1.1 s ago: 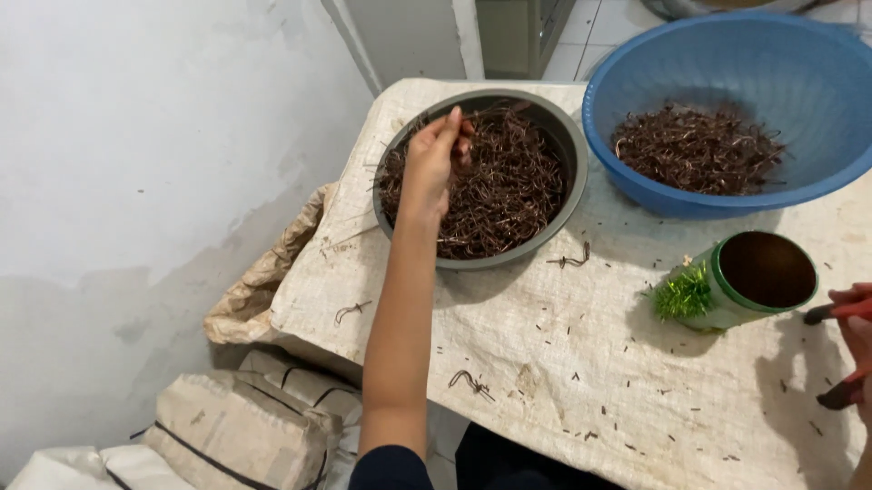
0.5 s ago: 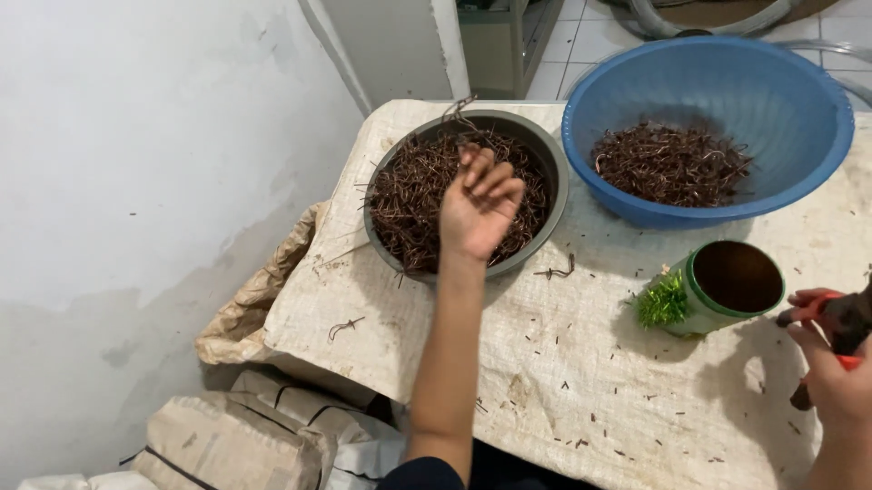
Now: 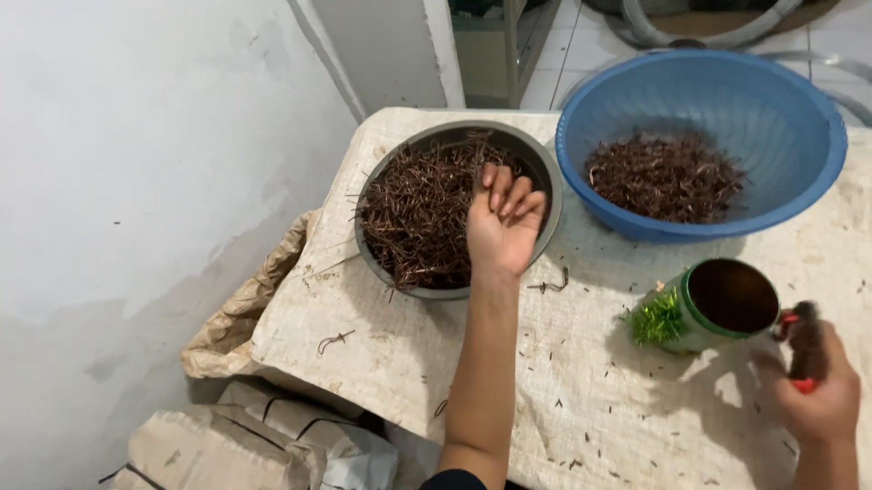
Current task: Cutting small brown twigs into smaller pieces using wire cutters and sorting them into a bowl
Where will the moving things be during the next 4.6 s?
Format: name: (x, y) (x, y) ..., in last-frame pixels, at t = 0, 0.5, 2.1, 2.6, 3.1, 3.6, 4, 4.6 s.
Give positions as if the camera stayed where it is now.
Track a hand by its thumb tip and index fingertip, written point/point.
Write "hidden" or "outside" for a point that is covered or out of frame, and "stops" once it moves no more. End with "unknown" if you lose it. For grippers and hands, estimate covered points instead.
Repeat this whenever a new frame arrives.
red-handled wire cutters: (805, 347) (848, 363) (794, 225) (764, 223) stops
small bent brown twig: (481, 150) (484, 148) (684, 160) (692, 158) stops
left hand: (474, 169)/(492, 179) (475, 165)/(487, 161) (677, 168)/(670, 176) (678, 171)/(672, 183) (675, 174)/(676, 180) (672, 180)/(676, 186) (661, 182)/(673, 182) (671, 184)/(677, 185)
right hand: (759, 348)/(785, 318) (800, 345)/(828, 308) (849, 247)/(852, 227) (782, 268)/(811, 226) (772, 270)/(798, 230) (778, 266)/(813, 219) (783, 263)/(823, 213) (779, 257)/(816, 235)

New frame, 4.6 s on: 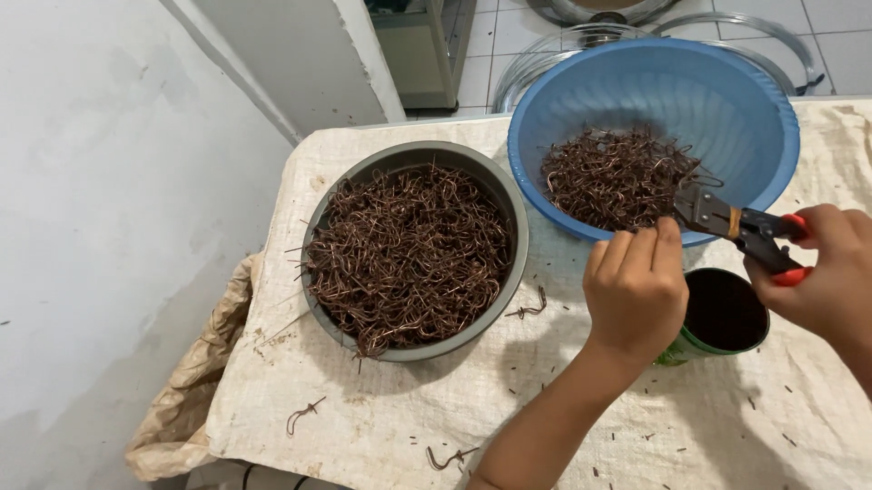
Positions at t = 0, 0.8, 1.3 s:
red-handled wire cutters: (736, 223) (697, 203) (686, 199)
small bent brown twig: (687, 193) (643, 204) (635, 200)
left hand: (660, 224)/(667, 225) (635, 221)/(638, 213) (628, 223)/(635, 208)
right hand: (758, 262)/(791, 237) (739, 228)/(762, 208) (733, 221)/(768, 206)

